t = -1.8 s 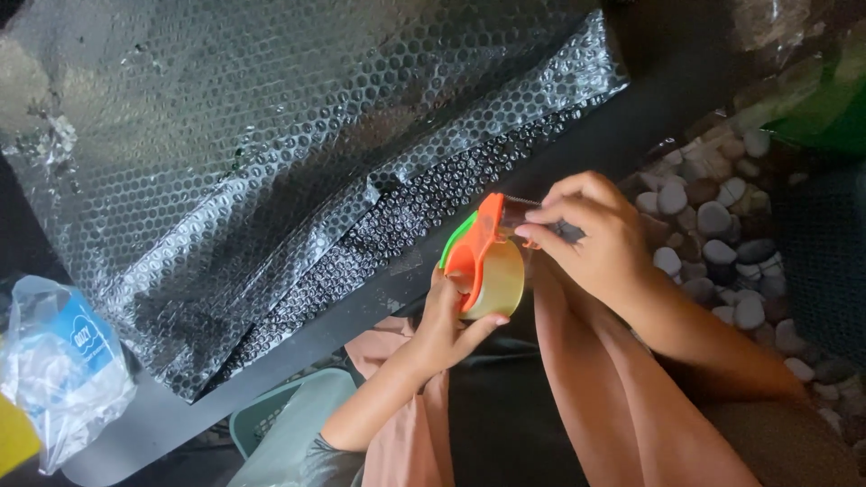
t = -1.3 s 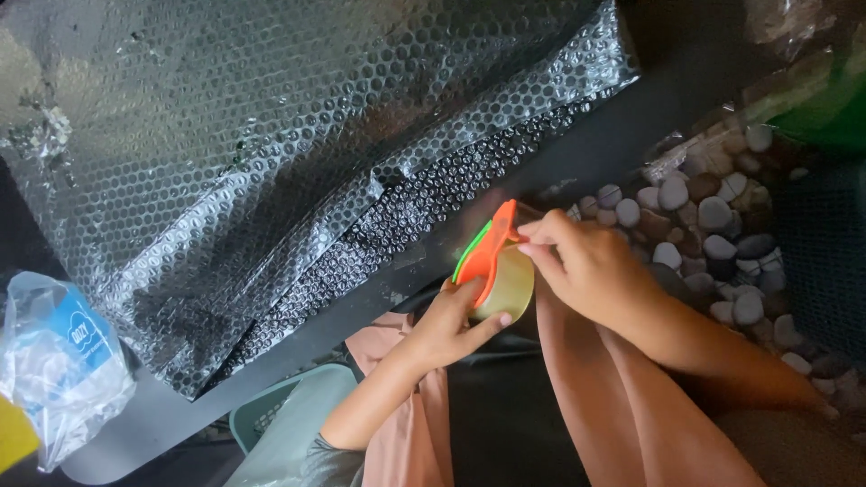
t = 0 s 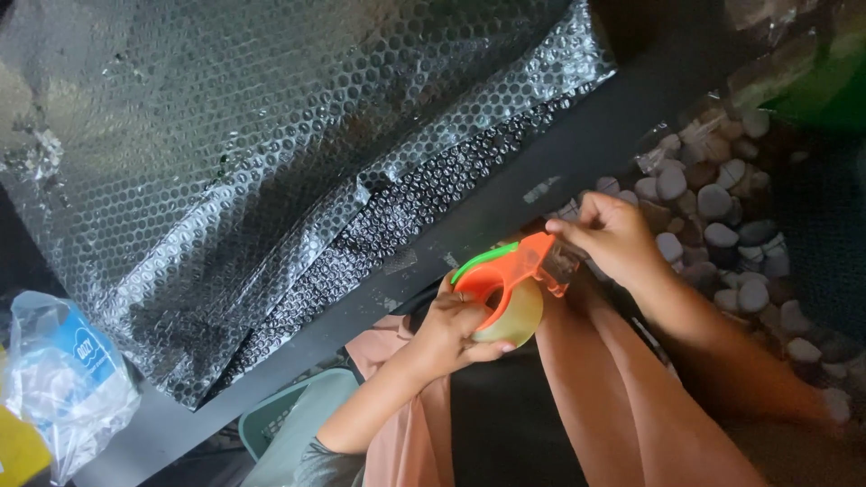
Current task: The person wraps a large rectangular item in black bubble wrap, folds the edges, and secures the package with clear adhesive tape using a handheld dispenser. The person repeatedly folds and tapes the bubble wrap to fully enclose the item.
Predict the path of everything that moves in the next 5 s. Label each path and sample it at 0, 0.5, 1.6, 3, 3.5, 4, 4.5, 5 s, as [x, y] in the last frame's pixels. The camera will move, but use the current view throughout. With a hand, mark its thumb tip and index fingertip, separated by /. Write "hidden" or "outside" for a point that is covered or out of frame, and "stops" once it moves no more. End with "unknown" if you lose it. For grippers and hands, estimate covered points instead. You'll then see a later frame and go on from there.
orange and green tape dispenser with tape roll: [506, 288] [501, 297] outside [38, 417] stops
large black bubble-wrapped package: [244, 135] [244, 135] [244, 135] [255, 85] [262, 88] [177, 131] [175, 197] [180, 179]
green fabric tote bag: hidden hidden hidden outside outside outside [166, 429] [168, 405]
left hand: [513, 346]/[495, 323] [502, 354]/[488, 322] [64, 435]/[41, 432] [284, 455]/[313, 347] [74, 231]/[74, 226] [170, 296]/[165, 297] [368, 432]/[376, 321] [213, 349]/[202, 320]
right hand: [550, 223]/[580, 236] [581, 219]/[600, 227] [538, 242]/[560, 262] outside [389, 275]/[376, 192] [437, 253]/[420, 127] [469, 25]/outside [408, 232]/[390, 184]

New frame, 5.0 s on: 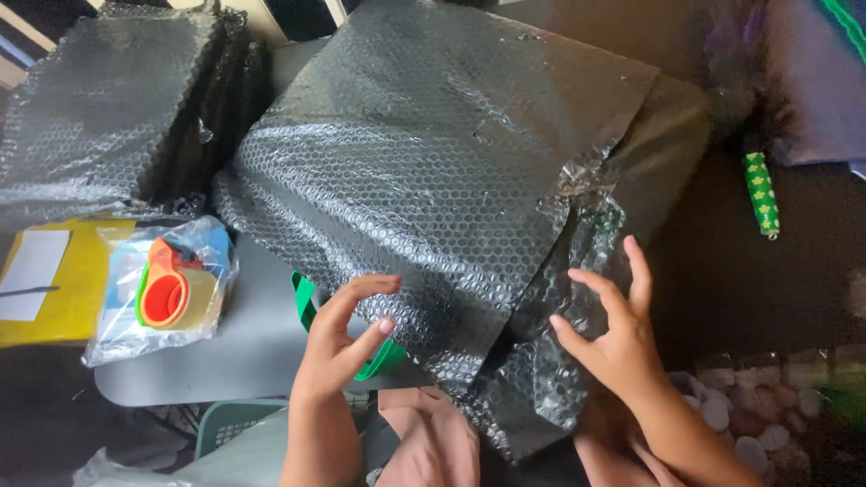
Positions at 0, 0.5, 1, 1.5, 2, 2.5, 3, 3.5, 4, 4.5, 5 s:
large black bubble-wrapped package: [467, 196] [495, 158] [494, 168] [498, 190] [496, 194] [504, 179] [509, 183] [507, 169] [501, 174] [504, 178] [506, 179]
green fabric tote bag: [345, 338] [490, 345] [492, 353] [510, 372] [510, 368] [510, 368] [552, 231] [564, 219] [574, 250] hidden hidden
left hand: [389, 317]/[393, 291] [287, 249]/[270, 226] [317, 268]/[297, 248] [290, 345]/[269, 310] [454, 344]/[444, 317] [430, 291]/[432, 288] [405, 258]/[414, 229] [448, 306]/[475, 295] [465, 316]/[478, 311] [463, 321]/[495, 304] [473, 308]/[489, 282]
right hand: [559, 317]/[574, 275] [710, 185]/[731, 138] [668, 231]/[729, 163] [721, 292]/[784, 219] [693, 290]/[686, 259] [622, 308]/[633, 297] [555, 340]/[552, 332] [579, 148]/[592, 155] [570, 198]/[558, 117] [650, 266]/[630, 266] [564, 306]/[541, 292]

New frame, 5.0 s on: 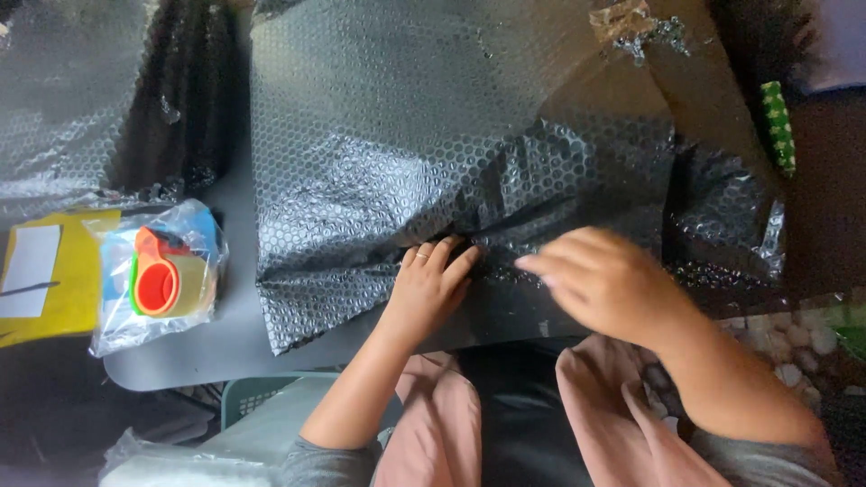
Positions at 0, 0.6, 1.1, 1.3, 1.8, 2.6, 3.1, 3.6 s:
large black bubble-wrapped package: [487, 135] [491, 139] [490, 128] [492, 125] [491, 119] [494, 120] [492, 113] [494, 112]
left hand: [463, 275]/[476, 248] [462, 282]/[465, 278] [462, 266]/[465, 262] [459, 234]/[462, 233] [459, 233]/[462, 235] [448, 211]/[452, 206] [444, 204]/[444, 206] [446, 196]/[440, 181]
right hand: [553, 269]/[527, 256] [498, 253]/[488, 226] [487, 325]/[489, 231] [511, 271]/[498, 225] [574, 262]/[548, 219] [567, 240]/[563, 204] [566, 191]/[561, 187] [548, 159]/[556, 153]

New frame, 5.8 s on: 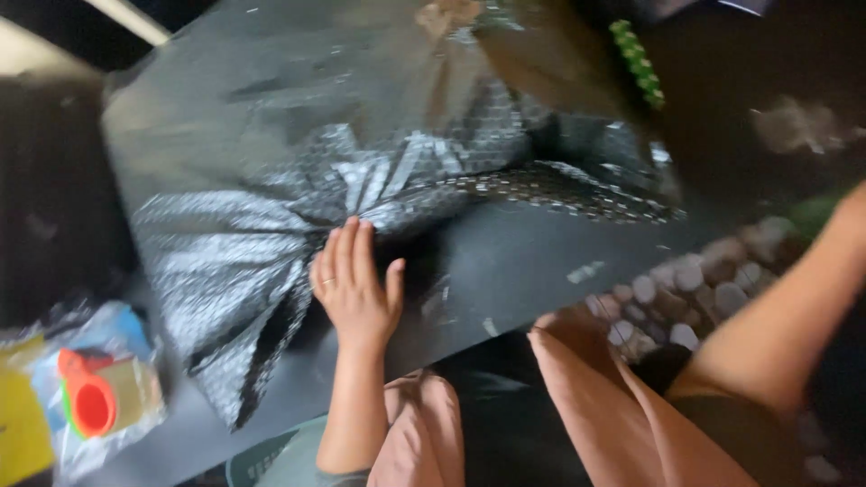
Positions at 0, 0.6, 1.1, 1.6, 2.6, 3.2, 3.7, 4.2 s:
large black bubble-wrapped package: [372, 135] [339, 144] [333, 138] [333, 133] [347, 135] [345, 143] [336, 155] [333, 139]
piece of clear tape: hidden [325, 306] [327, 256] [319, 260] [383, 200] stops
left hand: [402, 262]/[367, 226] [385, 270]/[345, 247] [384, 266]/[350, 250] [307, 349]/[262, 323] [302, 387]/[292, 363] [380, 357]/[357, 345] [369, 343]/[368, 311] [323, 322]/[296, 325]

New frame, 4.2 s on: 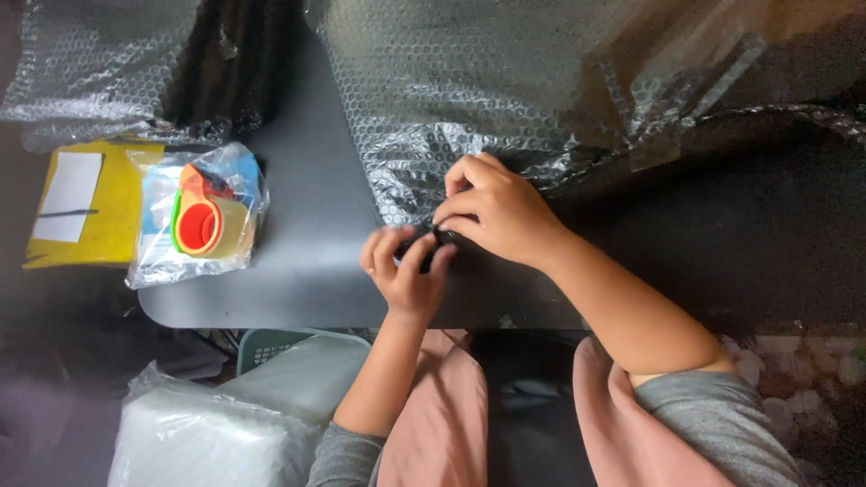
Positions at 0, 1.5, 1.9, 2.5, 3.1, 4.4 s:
large black bubble-wrapped package: [568, 74] [558, 84] [575, 87] [533, 70] [537, 61] [526, 69]
piece of clear tape: hidden hidden [762, 240] [404, 184] [394, 180] [320, 138]
left hand: [451, 244]/[430, 235] [368, 189]/[361, 178] [369, 191]/[322, 185] [368, 187]/[329, 178] [367, 193]/[328, 182] [448, 239]/[423, 166]

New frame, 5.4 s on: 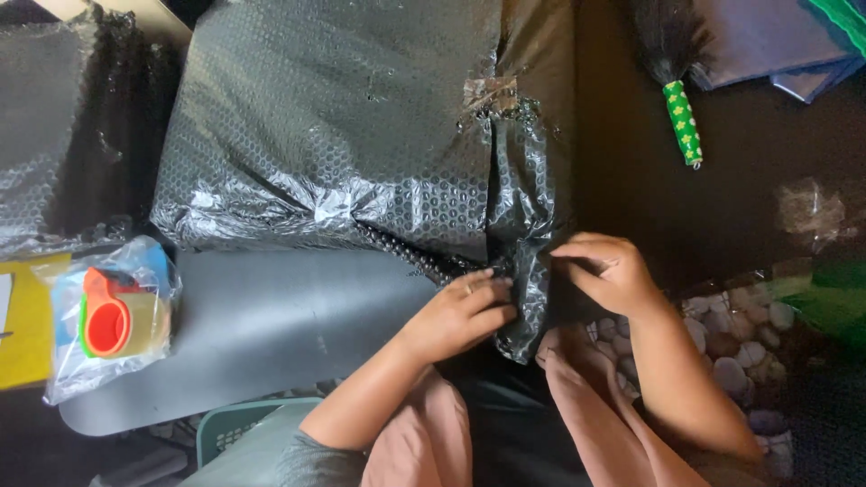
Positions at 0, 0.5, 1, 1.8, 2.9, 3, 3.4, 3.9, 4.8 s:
piece of clear tape: hidden hidden hidden hidden hidden hidden hidden [785, 287] [504, 200]
left hand: [504, 318]/[518, 310] [497, 342]/[498, 347] [551, 276]/[543, 284] [532, 249]/[522, 197] [563, 260]/[549, 207] [571, 254]/[552, 204] [561, 256]/[553, 203] [564, 257]/[546, 206] [567, 240]/[557, 220]
right hand: [562, 268]/[551, 253] [542, 266]/[513, 252] [522, 267]/[513, 250] [532, 236]/[545, 208] [547, 208]/[569, 192] [575, 203]/[596, 184] [854, 262]/outside [807, 281]/[814, 284] [512, 197]/[516, 181]

